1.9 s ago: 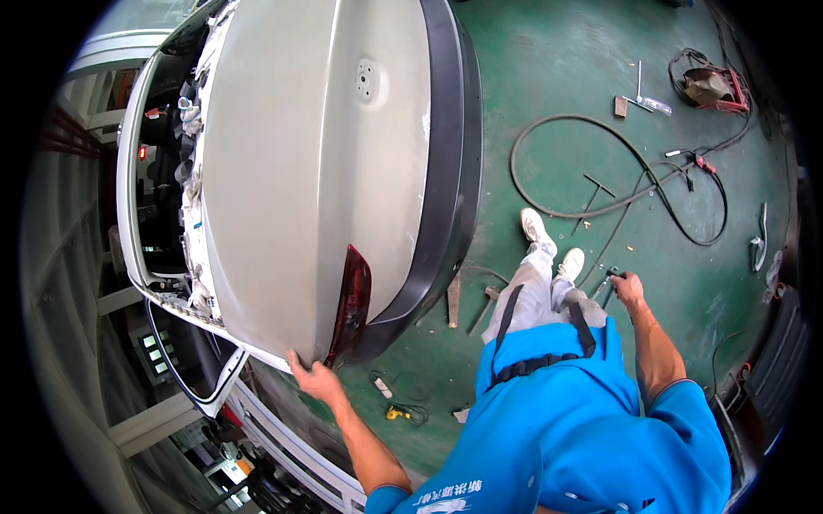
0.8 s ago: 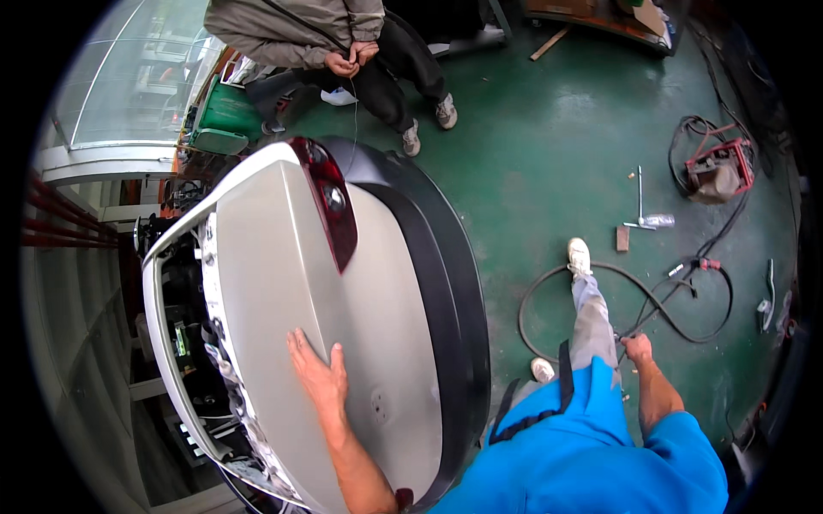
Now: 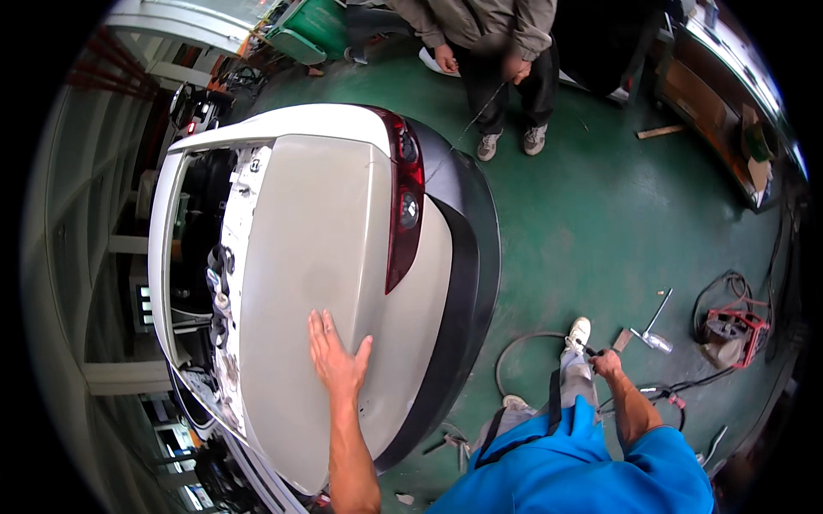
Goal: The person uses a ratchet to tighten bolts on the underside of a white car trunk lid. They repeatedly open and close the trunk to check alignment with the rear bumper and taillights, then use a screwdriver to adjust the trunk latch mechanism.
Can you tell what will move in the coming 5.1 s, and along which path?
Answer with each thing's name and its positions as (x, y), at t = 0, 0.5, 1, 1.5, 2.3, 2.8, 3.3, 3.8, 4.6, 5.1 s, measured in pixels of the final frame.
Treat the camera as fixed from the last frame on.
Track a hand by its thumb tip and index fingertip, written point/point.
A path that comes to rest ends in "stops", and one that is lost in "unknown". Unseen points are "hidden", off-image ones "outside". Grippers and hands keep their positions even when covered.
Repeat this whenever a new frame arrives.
ratchet wrench with black handle: (593, 352) (603, 328) (573, 363) (472, 438) (279, 415) stops
large screwdriver with dark green handle: (462, 459) (462, 459) (462, 459) (462, 459) (462, 459) (462, 459) (462, 459) (455, 492) (391, 486) (380, 482)
left hand: (366, 340)/(324, 312) (364, 333)/(330, 311) (485, 446)/(484, 444) (467, 446)/(467, 437) (600, 470)/(605, 467) (500, 494)/(504, 492) (479, 464)/(477, 463) (478, 497)/(478, 495) (337, 494)/(340, 488) (328, 481)/(332, 476)
right hand: (590, 360)/(597, 358) (606, 340)/(614, 338) (574, 370)/(581, 367) (483, 440)/(484, 428) (294, 391)/(276, 387) (405, 466)/(399, 461) (512, 441)/(512, 436) (460, 502)/(460, 490) (357, 513)/(360, 505) (344, 508)/(347, 506)

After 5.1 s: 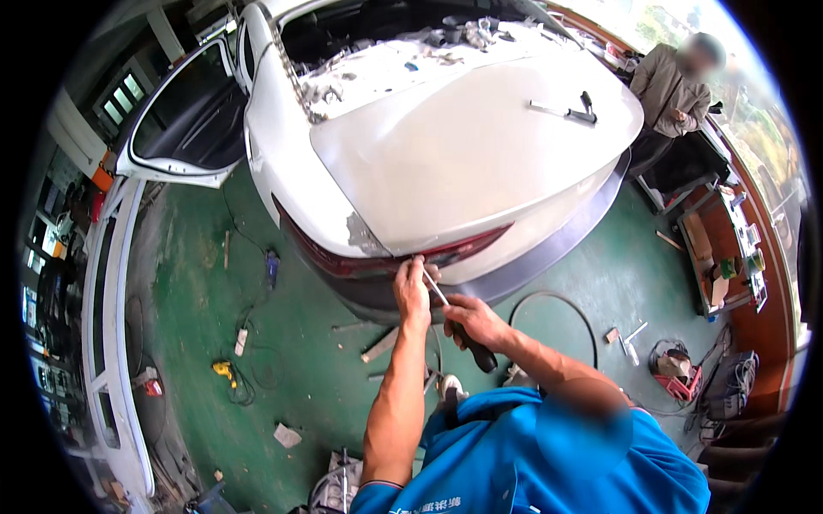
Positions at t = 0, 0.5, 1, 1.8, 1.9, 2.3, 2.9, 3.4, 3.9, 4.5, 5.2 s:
large screwdriver with dark green handle: (457, 319) (453, 317) (455, 317) (451, 318) (452, 318) (454, 317) (464, 330) (469, 332) (517, 309) (533, 285) (531, 284)
left hand: (416, 260)/(424, 258) (413, 256)/(422, 257) (415, 256)/(424, 258) (414, 257)/(421, 258) (414, 257)/(421, 258) (416, 254)/(423, 257) (426, 268)/(433, 276) (433, 266)/(438, 268) (499, 251)/(500, 249) (510, 232)/(511, 233) (506, 231)/(509, 235)
right hand: (447, 309)/(440, 313) (442, 306)/(439, 314) (443, 307)/(435, 308) (442, 305)/(434, 310) (441, 305)/(433, 310) (440, 303)/(439, 314) (452, 318)/(447, 326) (459, 330)/(451, 308) (517, 300)/(508, 280) (535, 276)/(523, 259) (534, 276)/(520, 262)

